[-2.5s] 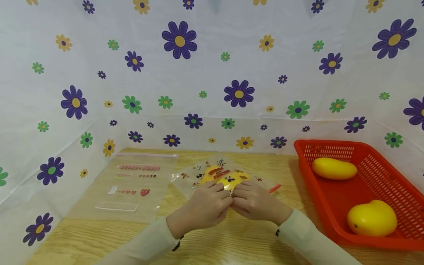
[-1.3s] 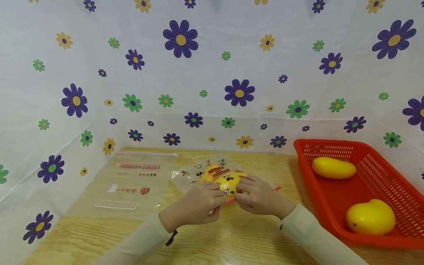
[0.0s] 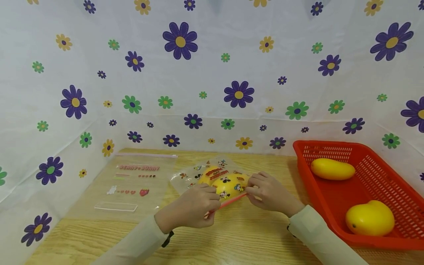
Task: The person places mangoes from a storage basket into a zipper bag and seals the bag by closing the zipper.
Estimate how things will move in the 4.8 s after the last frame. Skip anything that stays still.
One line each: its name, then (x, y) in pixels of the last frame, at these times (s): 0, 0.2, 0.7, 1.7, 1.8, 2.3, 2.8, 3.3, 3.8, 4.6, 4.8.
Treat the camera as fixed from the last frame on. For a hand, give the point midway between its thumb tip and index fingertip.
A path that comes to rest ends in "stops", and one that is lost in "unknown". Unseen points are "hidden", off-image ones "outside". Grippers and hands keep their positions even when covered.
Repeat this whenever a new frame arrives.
left hand: (205, 207) (204, 207) (204, 206) (205, 206) (206, 206) (206, 207) (205, 207) (206, 208) (213, 209) (220, 208) (225, 212)
right hand: (238, 190) (239, 189) (243, 189) (251, 183) (252, 182) (254, 180) (258, 178) (258, 177) (260, 174) (250, 193) (247, 193)

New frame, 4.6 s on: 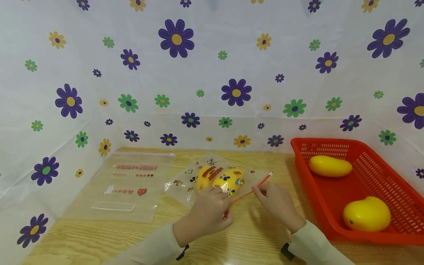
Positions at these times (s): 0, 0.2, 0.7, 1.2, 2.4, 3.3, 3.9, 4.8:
cartoon-print zipper bag with red zip, containing mangoes: (218, 181) (218, 182) (217, 186) (220, 187) (228, 183) (236, 176) (241, 174) (242, 173)
left hand: (218, 207) (224, 211) (234, 216) (198, 189) (182, 184) (190, 175) (197, 172) (198, 172)
right hand: (248, 191) (245, 191) (245, 188) (247, 183) (255, 171) (261, 166) (266, 166) (268, 165)

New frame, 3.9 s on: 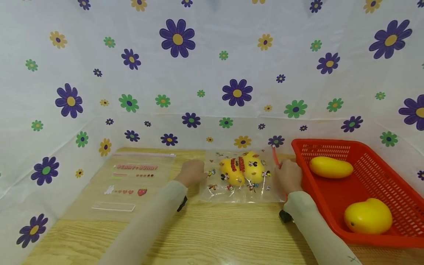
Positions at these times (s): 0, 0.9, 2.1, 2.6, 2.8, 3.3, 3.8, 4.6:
clear zipper bag with pink zip and print: (124, 183) (124, 183) (124, 183) (124, 183) (125, 183) (128, 183) (131, 184) (154, 196)
left hand: (197, 172) (198, 172) (170, 172) (158, 181) (158, 185) (157, 188) (159, 188) (174, 195)
right hand: (266, 166) (269, 166) (235, 168) (211, 179) (206, 181) stops

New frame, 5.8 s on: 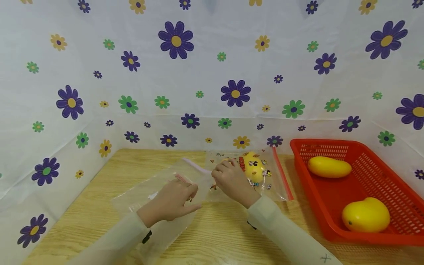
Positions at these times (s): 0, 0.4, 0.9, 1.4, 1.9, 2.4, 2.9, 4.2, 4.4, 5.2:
clear zipper bag with pink zip and print: (166, 202) (169, 202) (169, 201) (180, 193) (183, 184) (183, 180) (181, 181) (176, 184) (178, 184) (163, 198)
left hand: (191, 198) (198, 189) (194, 194) (187, 203) (199, 180) (202, 185) (190, 192) (183, 194) stops

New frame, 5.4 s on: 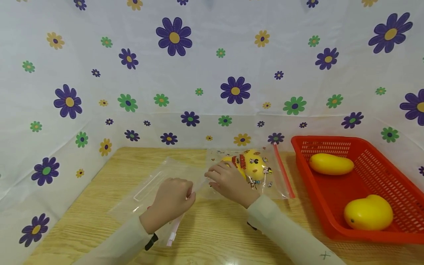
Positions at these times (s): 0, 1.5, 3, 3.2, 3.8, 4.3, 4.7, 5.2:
left hand: (184, 192) (173, 175) (172, 172) (171, 171) (173, 173) (170, 171) (176, 174) (175, 174)
right hand: (202, 177) (201, 190) (199, 190) (199, 194) (200, 195) (201, 195) (199, 193) (202, 197)

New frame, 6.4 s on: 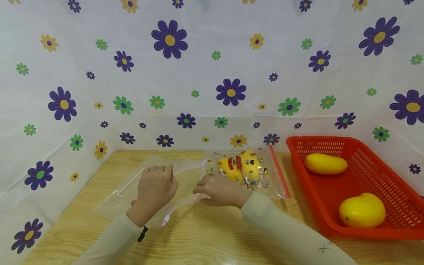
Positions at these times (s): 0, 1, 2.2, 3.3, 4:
clear zipper bag with pink zip and print: (151, 190) (154, 190) (156, 189) (159, 189) (160, 188)
left hand: (166, 174) (168, 173) (171, 173) (174, 173) (175, 174)
right hand: (192, 193) (203, 160) (265, 148) (297, 154) (298, 159)

